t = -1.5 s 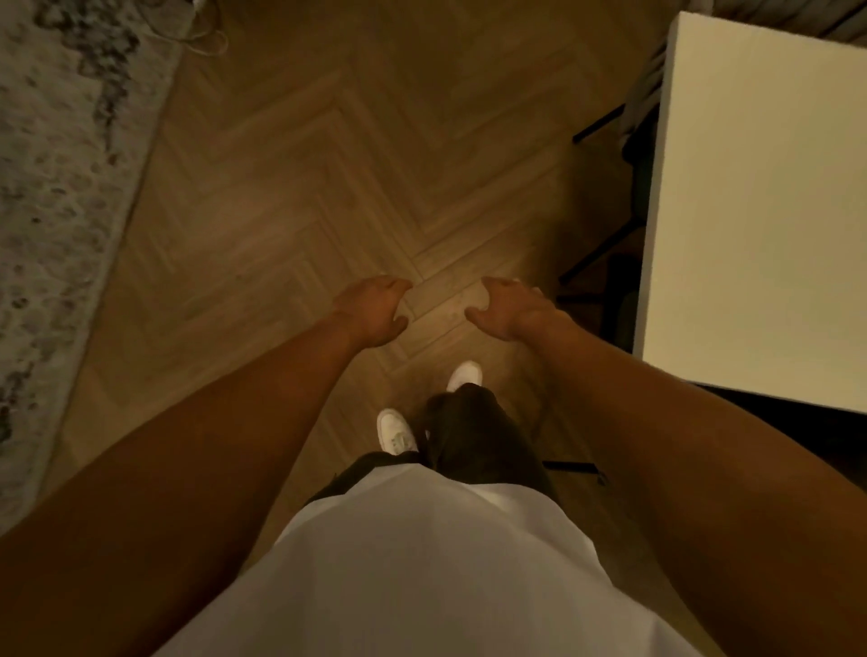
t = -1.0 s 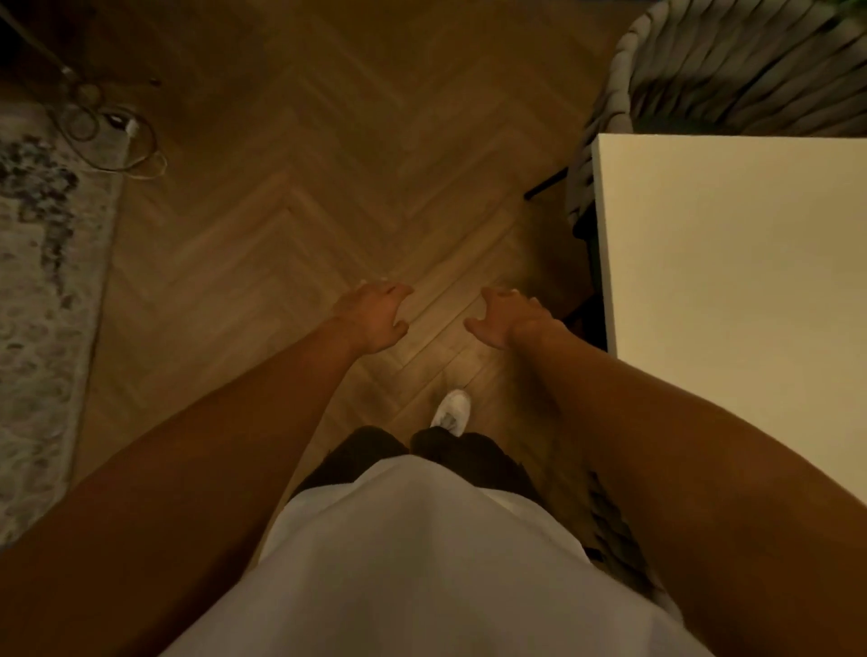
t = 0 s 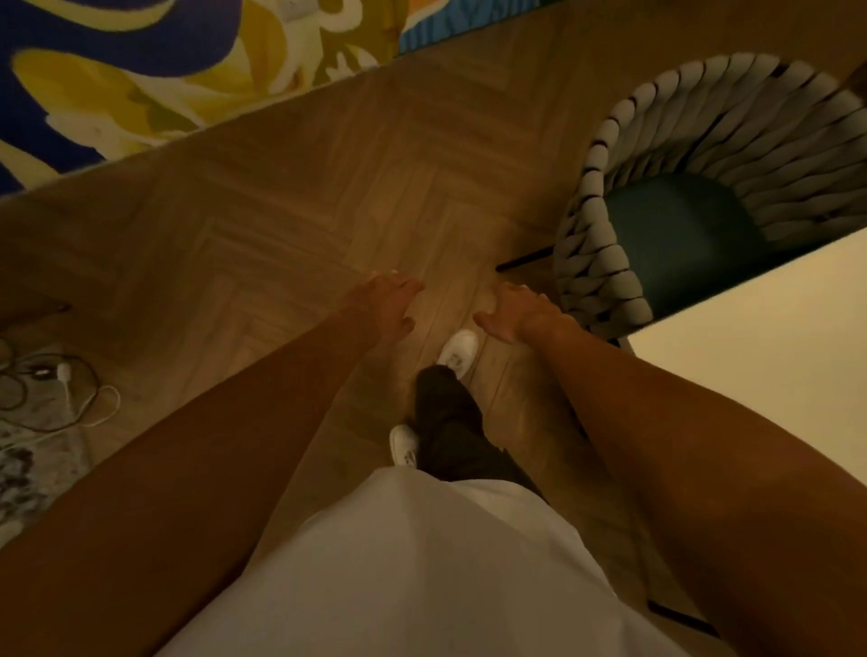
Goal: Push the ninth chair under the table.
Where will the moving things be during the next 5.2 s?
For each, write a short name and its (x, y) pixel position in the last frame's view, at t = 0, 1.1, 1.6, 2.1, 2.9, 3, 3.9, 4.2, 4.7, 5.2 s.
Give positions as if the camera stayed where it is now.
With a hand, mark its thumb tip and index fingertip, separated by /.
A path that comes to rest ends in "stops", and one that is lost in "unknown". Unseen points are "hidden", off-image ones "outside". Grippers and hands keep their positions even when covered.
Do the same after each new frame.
woven chair with green seat: (691, 224) (691, 224) (691, 224) (691, 224) (686, 211) (686, 215) (685, 234) (695, 234) (729, 230) (729, 230)
left hand: (412, 320)/(419, 283) (549, 48)/(577, 41) (651, 33)/(687, 38) (674, 68)/(702, 97) (661, 54)/(665, 96) (662, 57)/(666, 100) (682, 72)/(692, 103) (725, 48)/(746, 85) outside outside
right hand: (476, 312)/(496, 285) (597, 73)/(639, 86) (631, 57)/(663, 98) (639, 74)/(652, 125) (647, 72)/(641, 106) (647, 76)/(640, 109) (659, 89)/(649, 121) (699, 55)/(688, 114) outside/(831, 18) outside

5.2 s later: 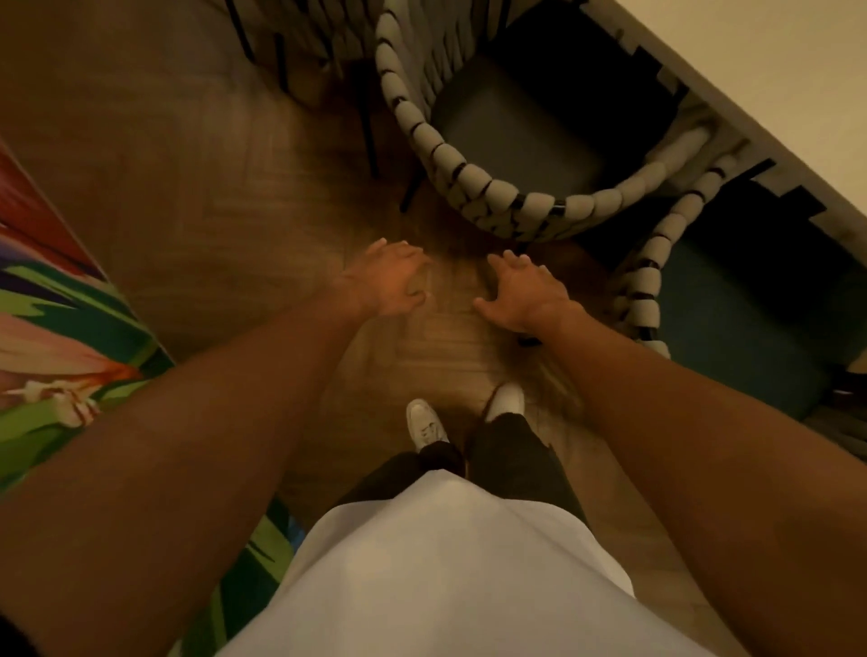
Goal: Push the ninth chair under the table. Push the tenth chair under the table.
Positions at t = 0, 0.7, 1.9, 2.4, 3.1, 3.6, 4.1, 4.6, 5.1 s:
woven chair with grey seat: (535, 129) (535, 129) (494, 95) (499, 81) (495, 85) outside stops
left hand: (427, 292)/(430, 255) (415, 151)/(427, 109) (404, 145)/(414, 136) (411, 123)/(422, 117) (411, 137)/(421, 121) (377, 88)/(391, 55) (229, 32)/(229, 1) outside outside
right hand: (473, 298)/(492, 251) (445, 181)/(469, 148) (423, 169)/(446, 161) (429, 151)/(450, 158) (429, 156)/(445, 156) (392, 116)/(421, 81) (270, 59)/(290, 17) outside outside

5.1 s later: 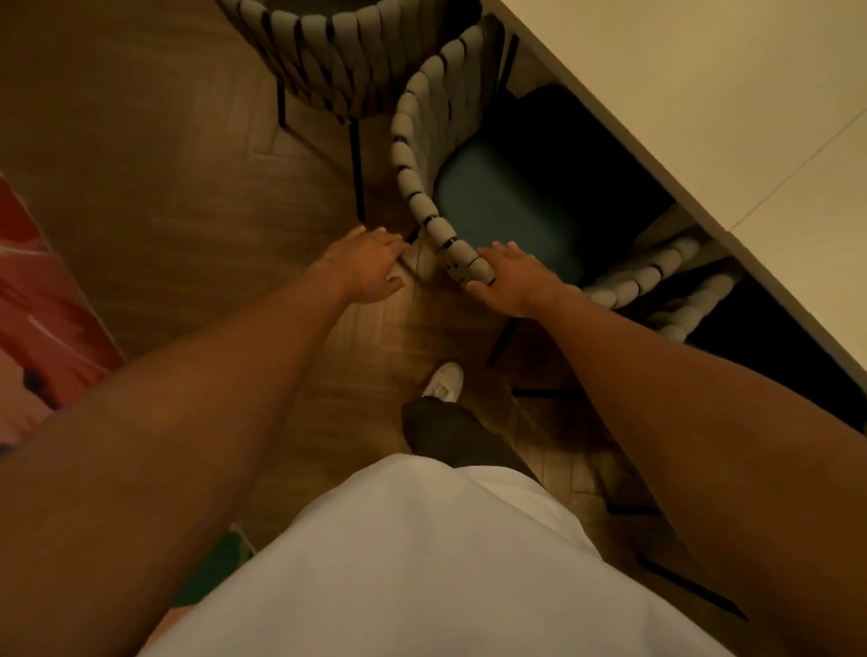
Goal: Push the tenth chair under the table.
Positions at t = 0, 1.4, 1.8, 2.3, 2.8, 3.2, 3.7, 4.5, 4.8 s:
woven chair with green seat: (528, 196) (505, 215) (514, 219) (513, 230) (544, 202) stops
woven chair with grey seat: (352, 41) (352, 41) (352, 41) (352, 41) (352, 41) (352, 41) (352, 41) (352, 41) (329, 15)
left hand: (407, 278)/(409, 238) (416, 233)/(436, 226) (437, 231)/(453, 225) (432, 239)/(448, 229) (394, 185)/(421, 155) (306, 139)/(321, 105) (152, 84)/(162, 52) outside outside
right hand: (471, 282)/(481, 248) (436, 259)/(452, 250) (457, 256)/(468, 247) (450, 265)/(465, 253) (422, 225)/(454, 188) (340, 150)/(367, 115) (185, 97)/(211, 63) outside outside

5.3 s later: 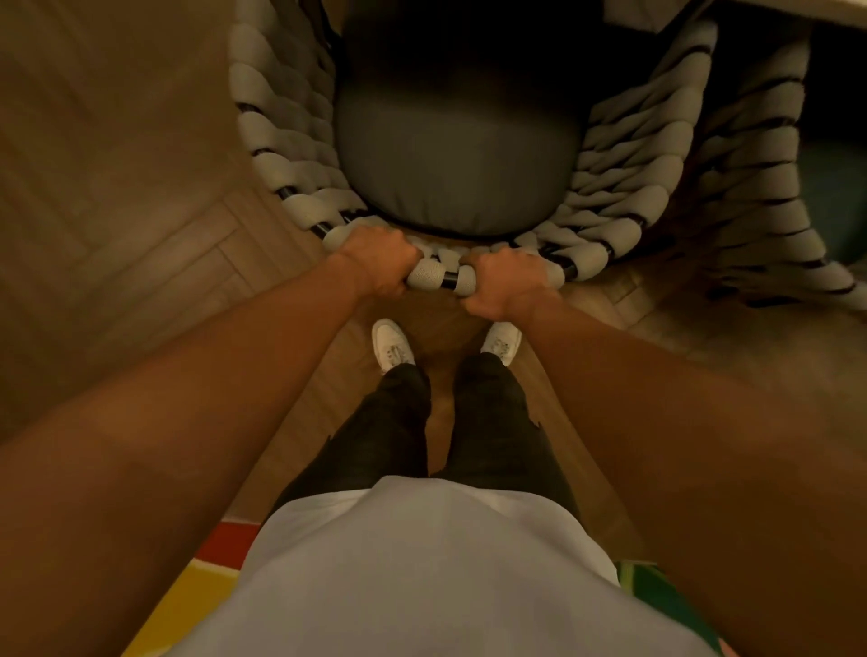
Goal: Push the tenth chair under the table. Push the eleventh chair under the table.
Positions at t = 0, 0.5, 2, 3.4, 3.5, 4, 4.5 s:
woven chair with grey seat: (461, 149) (459, 140) (255, 116) (255, 116) (255, 116) hidden hidden
left hand: (406, 283)/(407, 263) (410, 269)/(415, 248) (234, 310)/(196, 255) outside outside outside outside
right hand: (460, 298)/(466, 271) (465, 284)/(464, 257) (255, 271)/(250, 217) outside outside outside outside

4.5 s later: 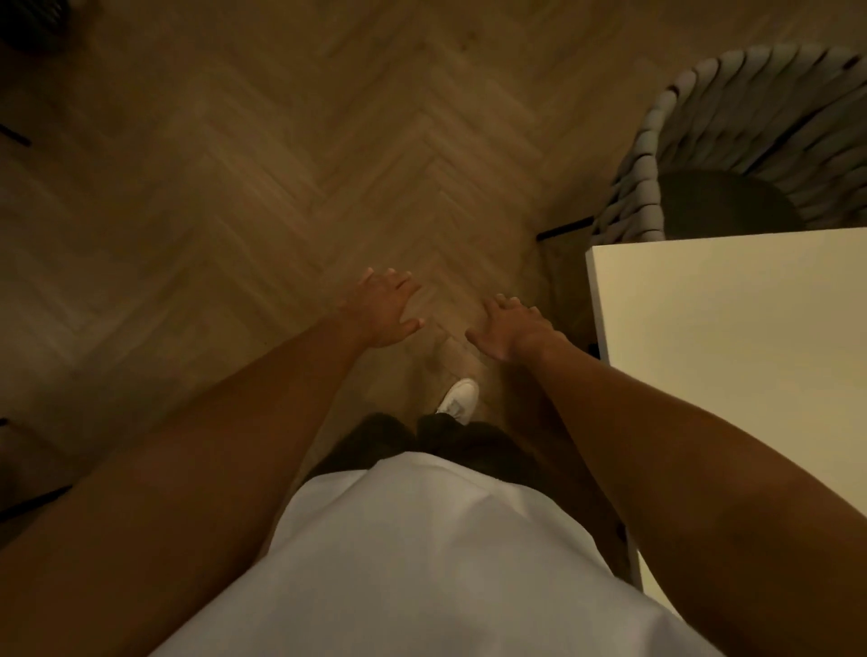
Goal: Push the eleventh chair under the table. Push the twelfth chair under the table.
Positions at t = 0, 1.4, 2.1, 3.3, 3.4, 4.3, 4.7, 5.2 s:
woven chair with grey seat: (732, 183) (732, 183) (732, 183) (731, 208) (727, 210) (693, 259) (686, 271) (678, 314)
left hand: (423, 317)/(417, 277) outside outside (766, 33)/(761, 77) (768, 33)/(763, 78) (780, 48)/(776, 91) (812, 34)/(812, 85) outside
right hand: (465, 327)/(487, 294) (626, 11)/(653, 14) (780, 11)/(815, 33) (732, 55)/(711, 85) (736, 53)/(711, 83) (747, 66)/(719, 100) (785, 39)/(756, 101) outside

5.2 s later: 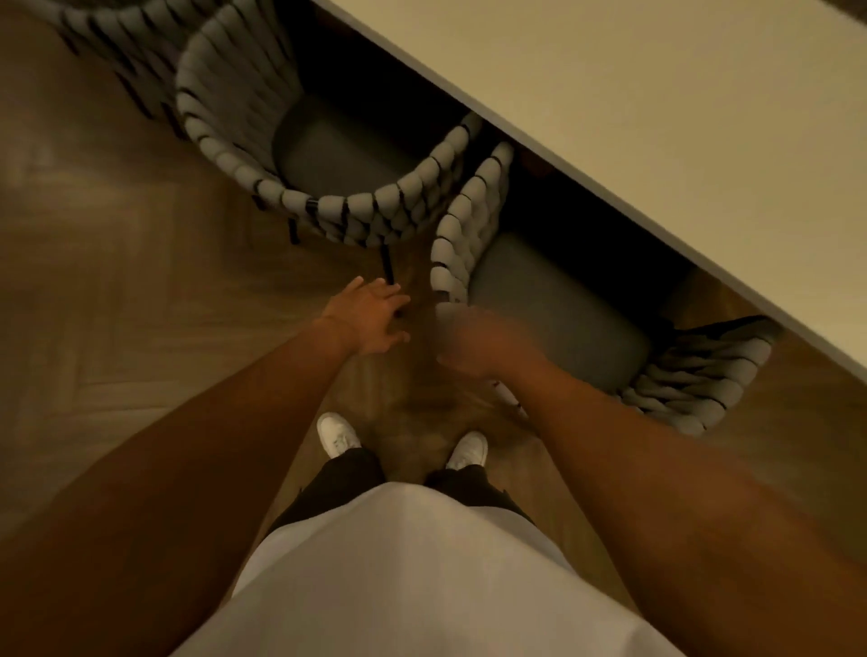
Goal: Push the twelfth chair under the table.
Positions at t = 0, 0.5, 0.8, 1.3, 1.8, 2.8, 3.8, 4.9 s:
woven chair with grey seat: (339, 142) (339, 142) (339, 142) (339, 142) (329, 137) (310, 113) (283, 94) (137, 28)
left hand: (410, 333)/(408, 291) (241, 304)/(240, 266) (190, 280)/(190, 244) (193, 173)/(198, 139) (232, 172)/(245, 165) (236, 158)/(256, 158) (218, 154)/(244, 143) outside
right hand: (439, 353)/(458, 312) (279, 313)/(299, 266) (231, 278)/(247, 232) (240, 195)/(262, 152) (249, 196)/(290, 190) (265, 187)/(289, 175) (241, 189)/(289, 171) (11, 112)/(43, 78)

